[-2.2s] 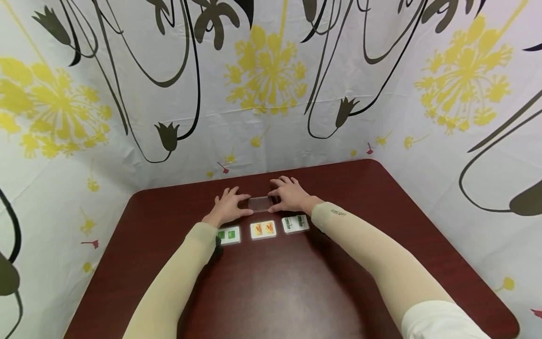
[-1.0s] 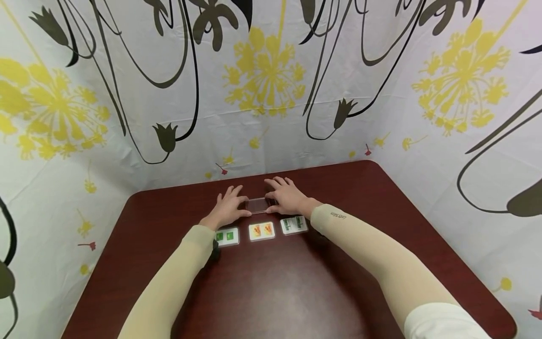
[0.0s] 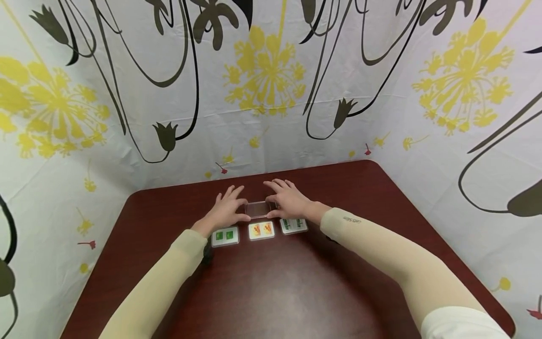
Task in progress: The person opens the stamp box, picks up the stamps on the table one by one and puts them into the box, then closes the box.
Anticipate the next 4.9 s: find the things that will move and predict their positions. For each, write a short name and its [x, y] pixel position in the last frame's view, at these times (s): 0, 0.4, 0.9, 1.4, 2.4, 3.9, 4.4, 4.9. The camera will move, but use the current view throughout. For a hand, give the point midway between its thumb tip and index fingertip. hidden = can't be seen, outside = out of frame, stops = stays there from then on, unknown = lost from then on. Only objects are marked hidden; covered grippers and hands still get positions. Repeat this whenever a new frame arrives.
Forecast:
clear plastic stamp box lid: [257, 209] [258, 215] [260, 223] [261, 229] stops
left hand: [255, 211] [255, 218] [256, 227] [257, 231] [258, 232] [257, 232] [257, 226] [268, 207]
right hand: [271, 210] [272, 216] [274, 224] [274, 229] [275, 231] [274, 231] [273, 226] [280, 212]

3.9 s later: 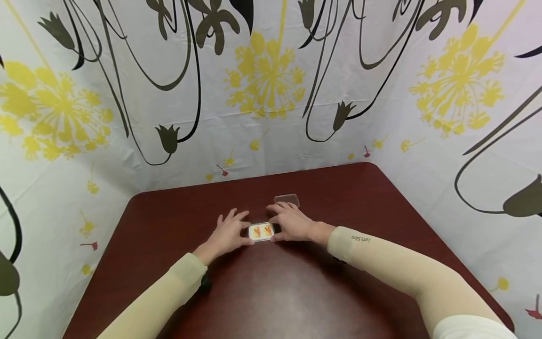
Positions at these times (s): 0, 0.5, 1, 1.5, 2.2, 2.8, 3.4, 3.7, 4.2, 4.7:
left hand: [258, 233] [258, 228] [268, 208] [277, 196] [283, 200] stops
right hand: [274, 233] [273, 227] [280, 213] [292, 200] [299, 199] stops

